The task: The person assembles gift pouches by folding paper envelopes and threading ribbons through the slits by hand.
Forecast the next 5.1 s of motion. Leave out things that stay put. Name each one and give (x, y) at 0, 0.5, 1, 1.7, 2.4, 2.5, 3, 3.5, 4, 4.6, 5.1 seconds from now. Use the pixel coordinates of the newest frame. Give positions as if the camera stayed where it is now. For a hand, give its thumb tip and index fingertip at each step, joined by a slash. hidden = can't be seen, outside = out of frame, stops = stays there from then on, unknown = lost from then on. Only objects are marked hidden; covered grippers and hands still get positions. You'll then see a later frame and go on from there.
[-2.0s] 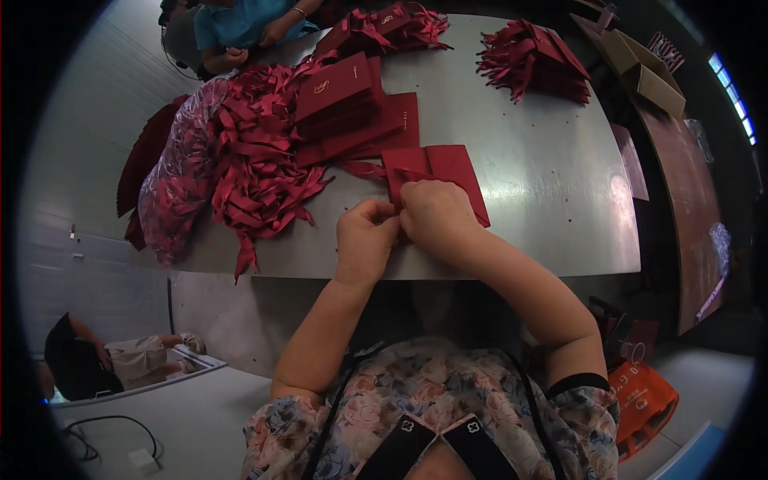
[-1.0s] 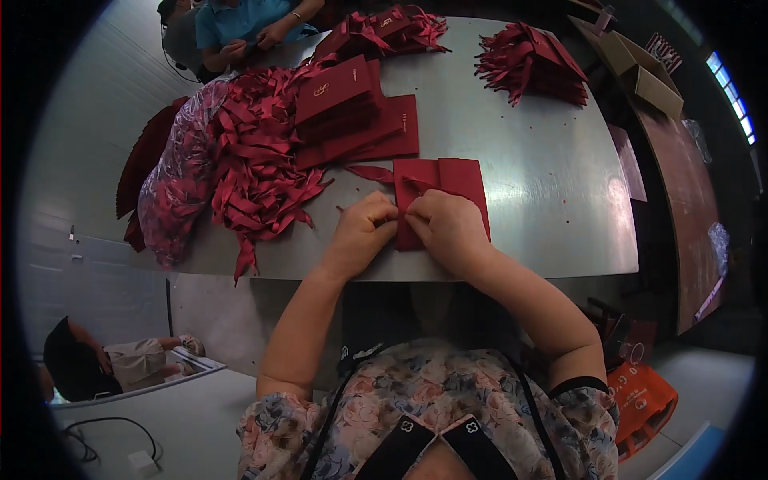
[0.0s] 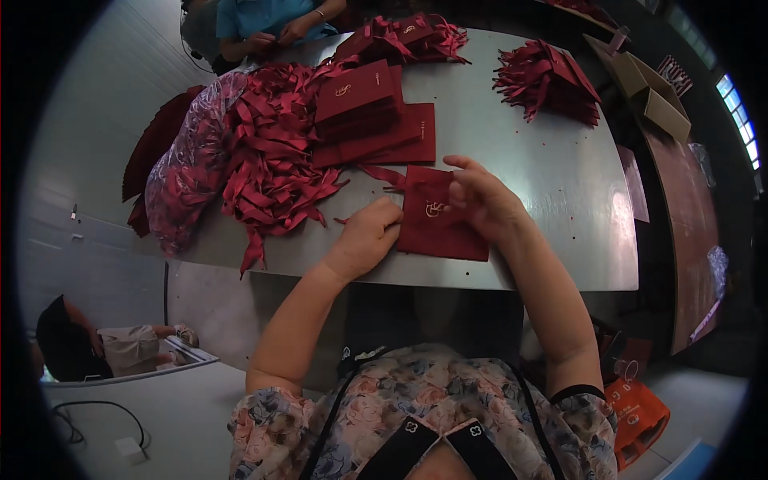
red paper gift bag with gold logo: (444, 214) (440, 208) (441, 208) (440, 210) (441, 210) (441, 210) (458, 194) (580, 45) (568, 74) (562, 67) (562, 67)
red satin ribbon: (400, 220) (399, 202) (414, 207) (408, 213) (401, 207) (401, 207) (420, 198) (552, 27) hidden hidden hidden
left hand: (399, 227)/(398, 222) (368, 186)/(363, 184) (400, 181)/(400, 179) (368, 183)/(364, 178) (347, 165)/(347, 150) (378, 188)/(376, 162) (431, 245)/(424, 209) (428, 207)/(420, 181) (419, 204)/(416, 193) (318, 188)/(311, 177) (305, 190)/(298, 182)
right hand: (459, 168)/(448, 162) (468, 168)/(453, 165) (470, 169)/(453, 165) (480, 160)/(451, 170) (483, 156)/(449, 174) (482, 158)/(449, 175) (489, 199)/(504, 188) (610, 66)/(618, 59) (586, 77)/(588, 77) (524, 93)/(524, 86) (378, 102)/(373, 85)

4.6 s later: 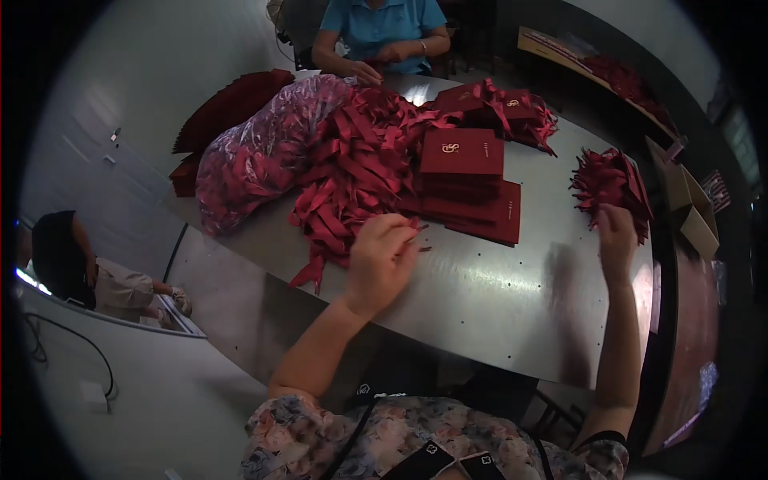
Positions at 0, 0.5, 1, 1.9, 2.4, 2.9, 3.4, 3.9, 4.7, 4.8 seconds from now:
red paper gift bag with gold logo: (460, 151) (459, 152) (508, 198) (508, 293) (520, 287) (504, 297) stops
red satin ribbon: hidden hidden hidden hidden (391, 151) (443, 89) (517, 268) hidden hidden hidden
stack of small red paper bags: (460, 174) (460, 174) (460, 174) (460, 174) (460, 174) (460, 174) (460, 174) (467, 162) (484, 158) (505, 138)
left hand: (415, 246)/(413, 233) (402, 243)/(398, 233) (423, 231)/(430, 228) (478, 272)/(484, 260) (483, 273)/(490, 260) (465, 297)/(474, 302) (479, 268)/(492, 248) (458, 186)/(438, 161) (424, 168)/(426, 157) (410, 155)/(420, 151)
right hand: (604, 213)/(605, 206) (485, 178)/(486, 160) (542, 247)/(543, 235) (397, 160)/(396, 149) (389, 138)/(389, 135) (450, 81)/(450, 81) (515, 241)/(513, 237) (480, 152)/(489, 162) (494, 159)/(502, 143) (515, 149)/(525, 123)

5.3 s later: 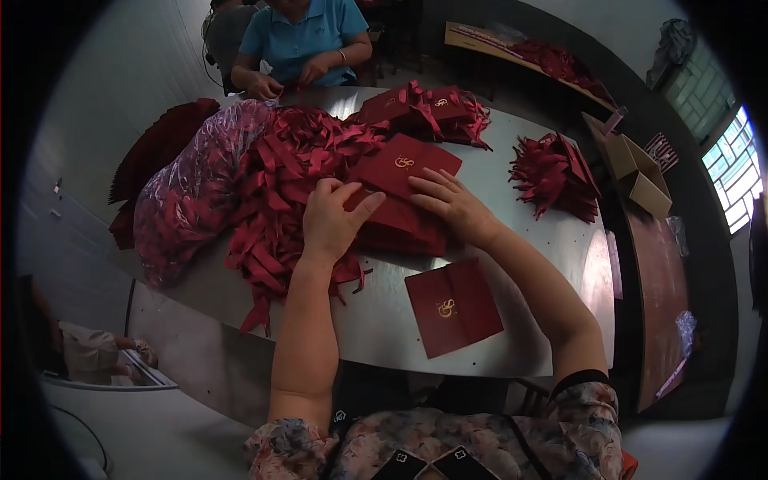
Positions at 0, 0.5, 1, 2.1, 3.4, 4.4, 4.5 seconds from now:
red paper gift bag with gold logo: (454, 307) (454, 307) (454, 307) (454, 307) (456, 302) (466, 305) (477, 304)
red satin ribbon: hidden hidden hidden (535, 293) (557, 307) (540, 304) (541, 304)
stack of flat red paper bags: (397, 226) (410, 229) (400, 213) (418, 208) stops
left hand: (368, 191)/(353, 183) (388, 249)/(393, 192) (397, 215)/(373, 180) (512, 287)/(515, 275) (438, 294)/(426, 271) (447, 275)/(450, 265) (464, 275)/(469, 265)
right hand: (435, 213)/(414, 198) (447, 228)/(423, 203) (446, 226)/(428, 194) (553, 293)/(550, 295) (506, 281)/(508, 276) (484, 279)/(484, 272) (489, 277)/(491, 270)

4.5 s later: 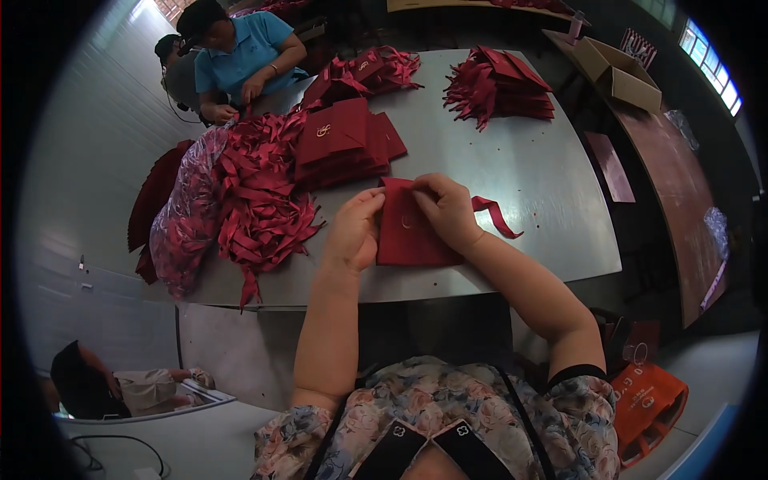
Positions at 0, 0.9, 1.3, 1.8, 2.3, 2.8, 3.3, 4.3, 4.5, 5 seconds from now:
red paper gift bag with gold logo: (420, 223) (413, 226) (412, 222) (409, 218) (410, 207) (407, 214) stops
red satin ribbon: (487, 205) (482, 203) (476, 198) (467, 196) (448, 198) (451, 199) (454, 201) (447, 205) stops
left hand: (383, 195)/(389, 186) (371, 194)/(383, 193) (369, 193)/(379, 190) (370, 195)/(381, 189) (376, 202)/(376, 191) (373, 201)/(375, 191) (369, 198)/(371, 192) (375, 202)/(375, 196) stops
right hand: (418, 193)/(417, 186) (409, 204)/(409, 197) (411, 202)/(409, 196) (402, 198)/(400, 192) (388, 199)/(387, 192) (393, 190)/(396, 188) (395, 196)/(397, 195) (387, 192)/(391, 187) (385, 186)/(390, 185) (387, 197)/(387, 195)

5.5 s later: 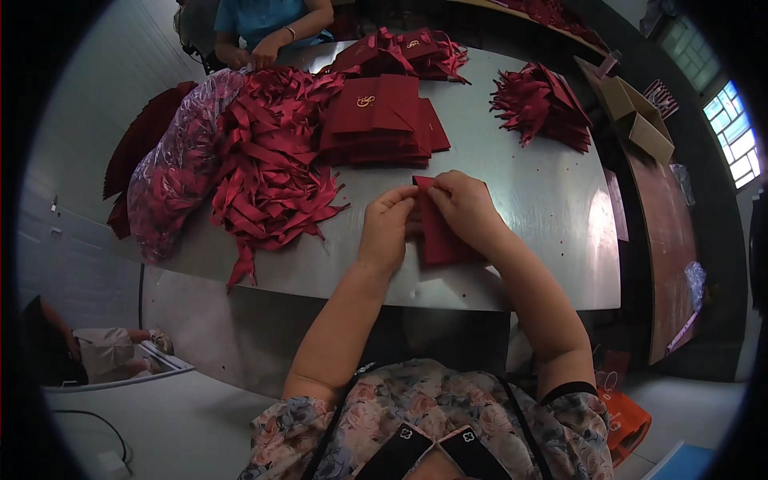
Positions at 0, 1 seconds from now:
left hand: (414, 200)/(422, 189) (395, 210)/(396, 209)
right hand: (433, 191)/(436, 187) (541, 242)/(534, 231)

